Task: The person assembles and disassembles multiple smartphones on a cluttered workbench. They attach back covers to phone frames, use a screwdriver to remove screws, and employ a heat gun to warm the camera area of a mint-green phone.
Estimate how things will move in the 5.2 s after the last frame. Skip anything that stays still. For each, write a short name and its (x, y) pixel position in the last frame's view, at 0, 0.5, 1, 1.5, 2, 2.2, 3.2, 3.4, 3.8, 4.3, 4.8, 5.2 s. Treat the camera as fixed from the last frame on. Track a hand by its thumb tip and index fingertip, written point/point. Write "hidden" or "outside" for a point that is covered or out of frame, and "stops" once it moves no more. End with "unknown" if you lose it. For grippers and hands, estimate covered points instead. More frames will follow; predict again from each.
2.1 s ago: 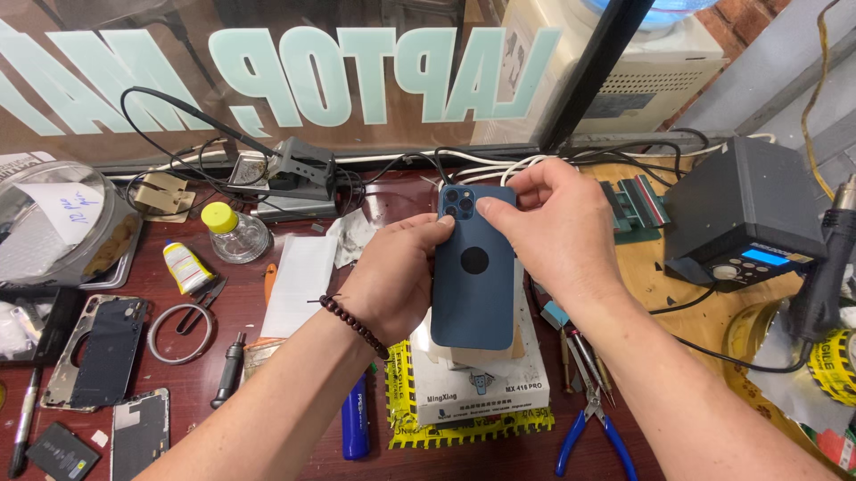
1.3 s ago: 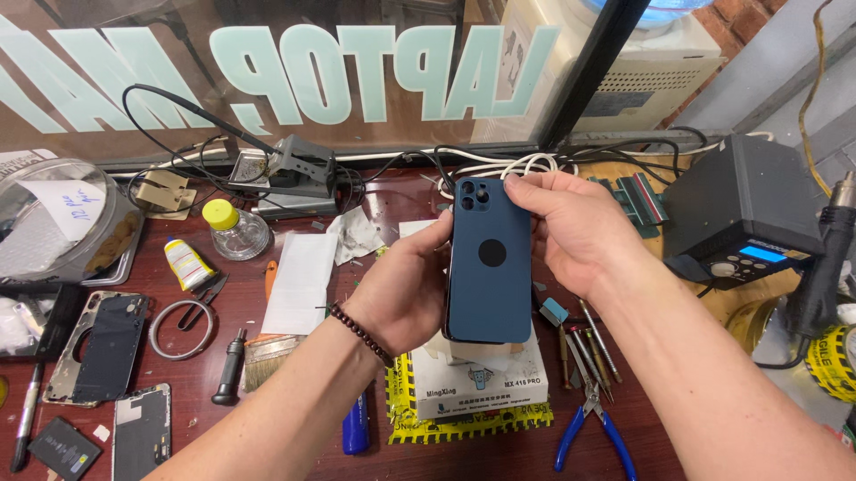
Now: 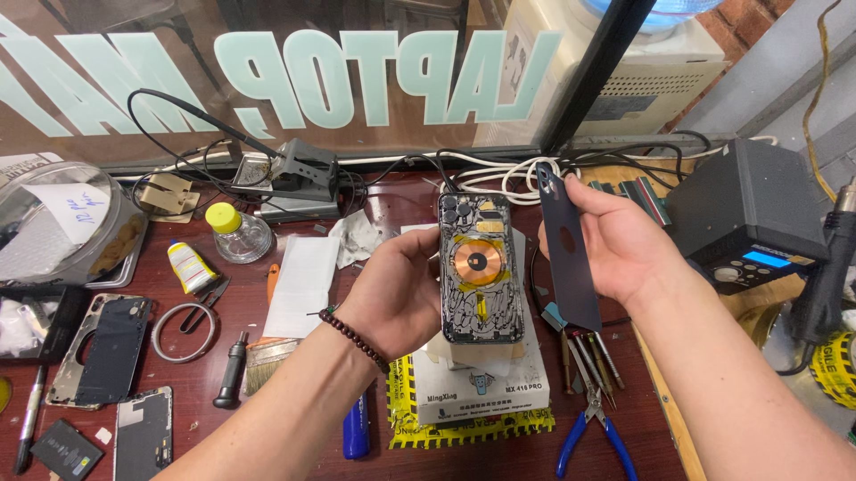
blue phone back cover: (568, 246) (568, 260) (542, 262) (511, 271) (511, 276) (513, 278) (535, 268) (535, 267) (530, 269) (524, 271) (508, 274) (510, 275)
phone body with exposed copper coil: (479, 269) (471, 274) (466, 278) (455, 279) (457, 281) (461, 280) (471, 264) (472, 265) (469, 268) (467, 274) (463, 285) (469, 296)
left hand: (437, 231)/(477, 229) (438, 235)/(460, 240) (443, 239)/(462, 244) (451, 238)/(468, 250) (452, 240)/(469, 260) (452, 238)/(471, 255) (440, 227)/(461, 227) (442, 228)/(462, 231) (448, 233)/(463, 239) (454, 239)/(468, 243) (456, 242)/(468, 236) (458, 245)/(471, 237)
right hand: (567, 174)/(551, 187) (574, 192)/(557, 194) (556, 178)/(539, 180) (518, 190)/(518, 191) (517, 197)/(513, 197) (517, 197)/(514, 197) (546, 179)/(537, 182) (549, 179)/(536, 182) (543, 179)/(533, 183) (537, 185)/(532, 185) (506, 192)/(510, 190) (497, 193)/(504, 197)

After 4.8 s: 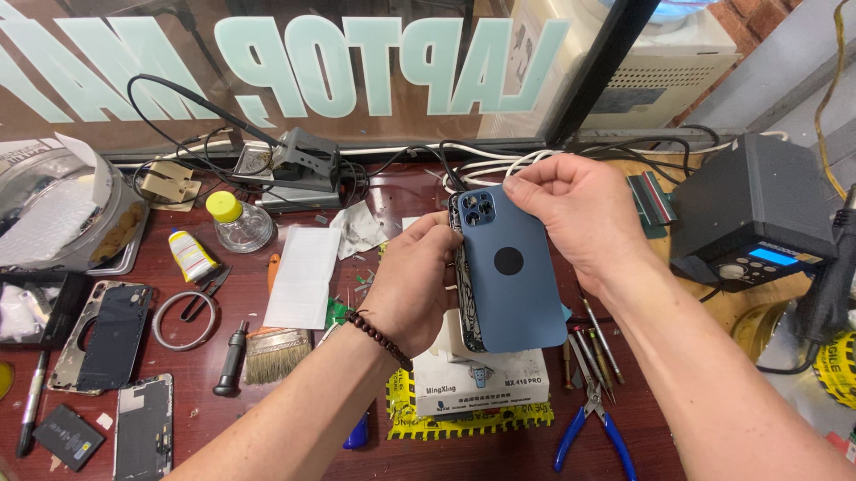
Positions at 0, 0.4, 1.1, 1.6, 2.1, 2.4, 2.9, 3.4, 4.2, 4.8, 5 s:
blue phone back cover: (510, 267) (511, 269) (496, 272) (490, 275) (491, 276) (492, 276) (493, 279) (484, 263) (472, 255) stops
left hand: (457, 235)/(470, 229) (459, 238)/(473, 229) (462, 234)/(475, 233) (461, 236)/(470, 233) (463, 236)/(475, 230) (463, 237)/(475, 230) (457, 227)/(476, 229) (431, 220)/(463, 213) (433, 207)/(486, 215) (434, 211)/(486, 224) (432, 213)/(487, 233)
right hand: (509, 185)/(513, 183) (500, 186)/(506, 190) (493, 198)/(511, 201) (490, 202)/(514, 201) (483, 207)/(508, 202) (481, 213)/(481, 209) (485, 207)/(482, 201) (506, 201)/(501, 178) (505, 201)/(500, 181) (511, 196)/(516, 159) (516, 200)/(513, 167)

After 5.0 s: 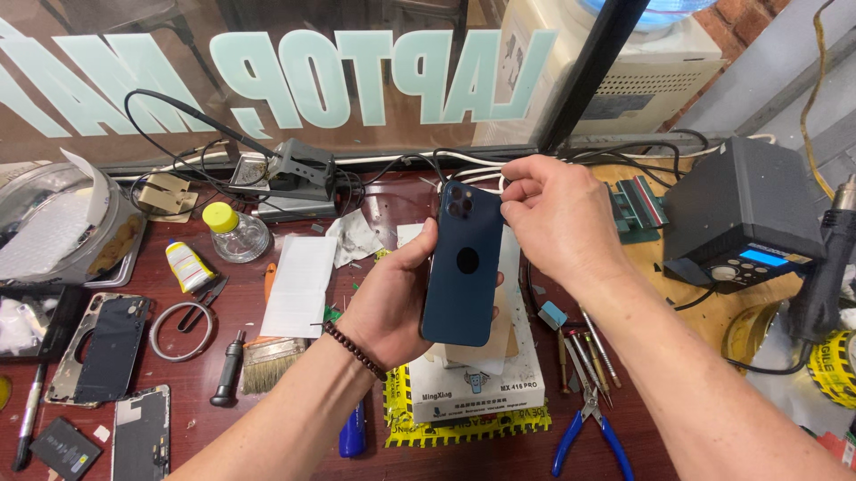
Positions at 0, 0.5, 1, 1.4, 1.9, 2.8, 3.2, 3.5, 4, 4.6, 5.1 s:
blue phone back cover: (465, 263) (466, 264) (451, 253) (428, 221) (421, 207) (434, 210) (445, 209) (600, 75) (512, 142) (177, 275) (221, 315)
phone body with exposed copper coil: hidden hidden hidden hidden hidden (403, 235) (411, 252) (439, 240) (461, 282) (449, 294) (449, 294)
left hand: (426, 220)/(481, 239) (429, 220)/(482, 244) (409, 209)/(474, 220) (404, 191)/(449, 196) (382, 174)/(434, 172) (391, 182)/(441, 187) (390, 197)/(429, 197) (408, 213)/(447, 214) (430, 257)/(434, 254) (193, 236)/(274, 224) (188, 334)/(147, 323)
right hand: (509, 206)/(505, 174) (506, 204)/(498, 192) (536, 190)/(529, 169) (478, 238)/(472, 225) (473, 237)/(466, 227) (465, 246)/(469, 244) (477, 228)/(473, 234) (606, 134)/(587, 132) (532, 177)/(525, 180) (269, 314)/(265, 312) (308, 313)/(309, 302)

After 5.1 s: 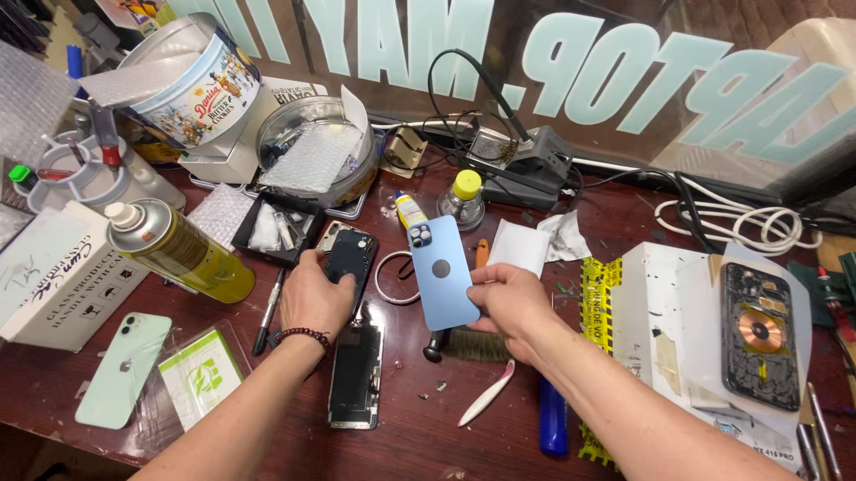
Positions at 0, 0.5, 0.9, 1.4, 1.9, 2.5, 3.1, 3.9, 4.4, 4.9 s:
blue phone back cover: (443, 273) (425, 290) stops
graphite phone back cover with Apple logo: (350, 263) (348, 257) (570, 237) (762, 302) (753, 316) (730, 326) (749, 331) (737, 332) stops
left hand: (354, 274)/(319, 253) (361, 292)/(319, 245) (482, 224)/(508, 229) (624, 266)/(608, 266) (610, 276)/(594, 271) (615, 282)/(605, 282) (628, 284)/(623, 285) (637, 289)/(631, 263) (638, 289)/(627, 271) (635, 276)/(629, 279)
right hand: (469, 291)/(468, 280) (455, 307)/(460, 296) (550, 222)/(533, 220) (752, 265)/(745, 266) (722, 280)/(713, 280) (688, 296)/(688, 288) (682, 316)/(698, 273) (684, 313)/(692, 275) (657, 280)/(675, 274) (654, 281)/(677, 279)

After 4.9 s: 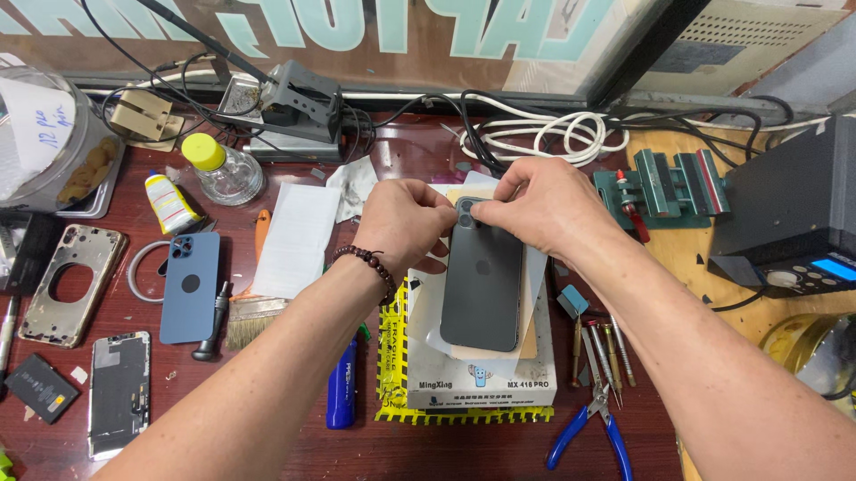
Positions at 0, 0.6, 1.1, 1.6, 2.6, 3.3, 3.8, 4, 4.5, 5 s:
left hand: (456, 215)/(452, 220) (454, 214)/(450, 220) (450, 213)/(446, 217) (449, 213)/(443, 217) (457, 215)/(455, 200) (454, 225)/(452, 199) (460, 218)/(449, 195) (460, 217)/(447, 194) (443, 214)/(439, 197) (434, 262)/(431, 235)
right hand: (476, 217)/(505, 208) (470, 214)/(500, 210) (496, 200)/(498, 198) (490, 211)/(507, 206) (470, 212)/(497, 209) (505, 219)/(510, 205) (487, 216)/(506, 200) (494, 219)/(507, 202) (498, 219)/(503, 202) (505, 231)/(509, 212)

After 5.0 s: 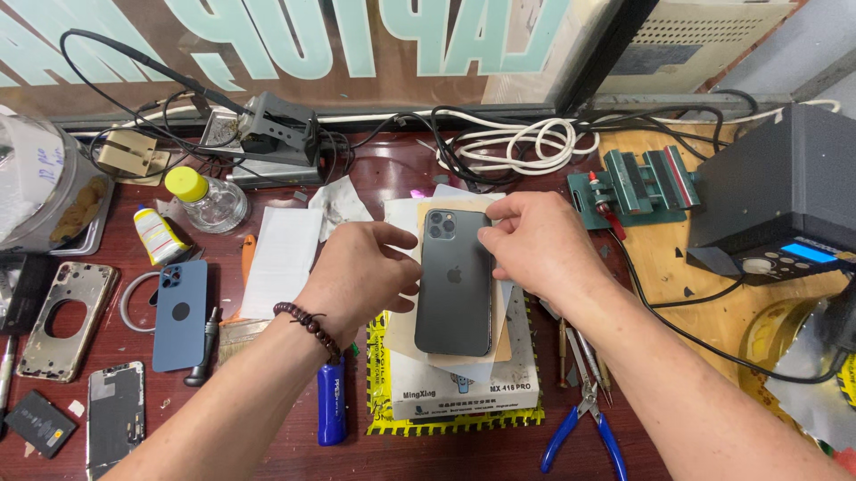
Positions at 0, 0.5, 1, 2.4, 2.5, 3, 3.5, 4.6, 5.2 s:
left hand: (418, 273)/(415, 247) (437, 281)/(427, 255) (430, 266)/(429, 255) (434, 232)/(427, 242) (434, 232)/(425, 241) (435, 225)/(426, 230) (434, 224)/(429, 229) (449, 224)/(427, 229) (441, 270)/(426, 239)
right hand: (486, 238)/(490, 219) (477, 238)/(486, 215) (469, 236)/(480, 215) (455, 230)/(468, 220) (454, 231)/(468, 219) (456, 224)/(466, 216) (455, 215)/(466, 212) (454, 218)/(465, 215) (483, 222)/(489, 215)

